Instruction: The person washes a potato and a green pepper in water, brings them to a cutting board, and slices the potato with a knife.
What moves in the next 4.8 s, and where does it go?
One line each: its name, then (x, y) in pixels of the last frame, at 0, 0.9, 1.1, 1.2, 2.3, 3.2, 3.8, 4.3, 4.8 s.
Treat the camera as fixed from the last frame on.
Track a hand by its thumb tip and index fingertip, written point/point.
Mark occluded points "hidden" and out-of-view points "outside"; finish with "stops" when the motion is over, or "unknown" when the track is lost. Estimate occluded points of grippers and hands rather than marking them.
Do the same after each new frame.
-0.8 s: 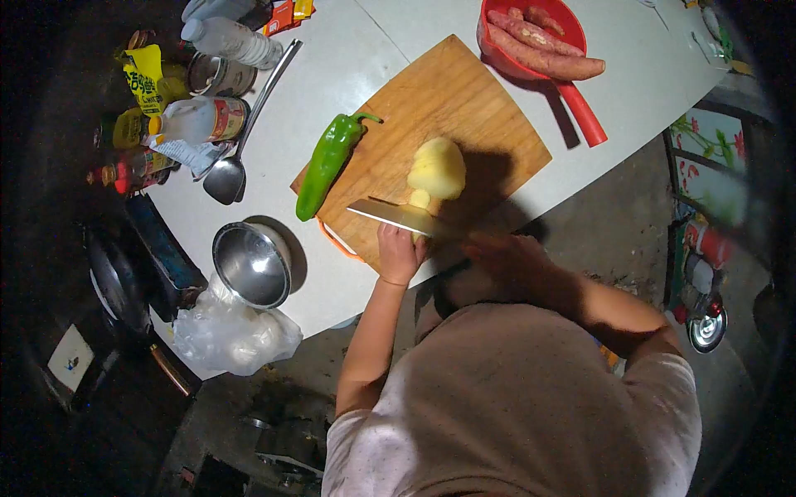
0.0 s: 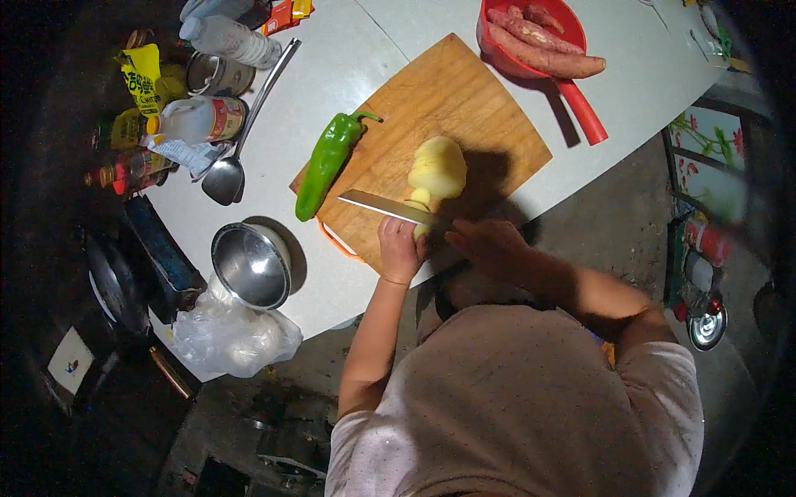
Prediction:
steel kitchen knife: (405, 212) (412, 227) (409, 225) (405, 221) (480, 184) (479, 196) (454, 230) (426, 241) (424, 238)
peeled potato piece: (419, 227) (416, 235) (416, 234) (416, 233) (423, 228) (423, 228) (414, 226) (408, 240) (409, 238)
left hand: (420, 234)/(418, 214) (423, 231)/(420, 214) (422, 231)/(420, 214) (418, 231)/(419, 216) (418, 210)/(409, 193) (427, 203)/(415, 192) (405, 239)/(397, 230) (415, 243)/(407, 228) (417, 242)/(406, 225)
right hand: (456, 246)/(460, 235) (466, 267)/(480, 262) (467, 270)/(472, 262) (467, 267)/(465, 257) (526, 255)/(526, 247) (525, 250)/(527, 251) (507, 266)/(509, 258) (480, 278)/(489, 268) (478, 278)/(489, 272)

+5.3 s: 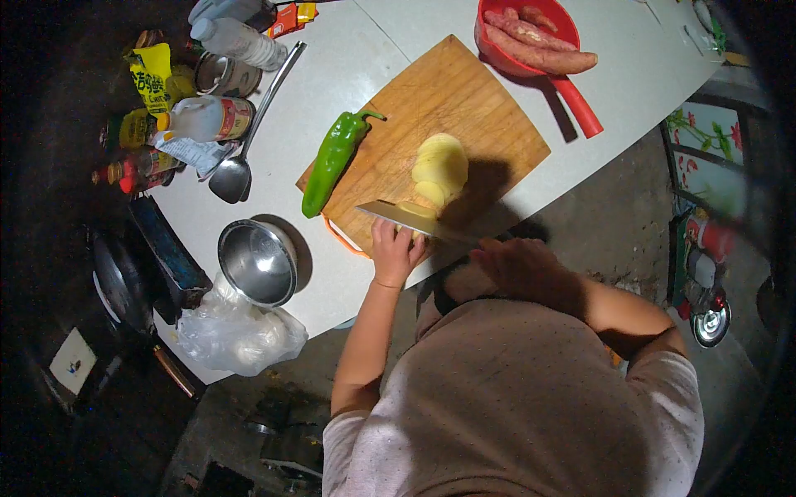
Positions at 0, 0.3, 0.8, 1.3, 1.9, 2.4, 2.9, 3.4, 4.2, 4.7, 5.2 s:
steel kitchen knife: (425, 225) (431, 221) (431, 221) (418, 212) (421, 223) (422, 222) (407, 207) (417, 224) (407, 207) (417, 226) (413, 220)
right hand: (485, 276)/(478, 253) (484, 262)/(494, 260) (484, 273)/(487, 263) (478, 261)/(471, 247) (481, 271)/(488, 266) (472, 266)/(487, 262) (464, 253)/(456, 237) (476, 274)/(477, 264) (463, 252)/(456, 236) (480, 277)/(476, 264) (474, 268)/(467, 253)

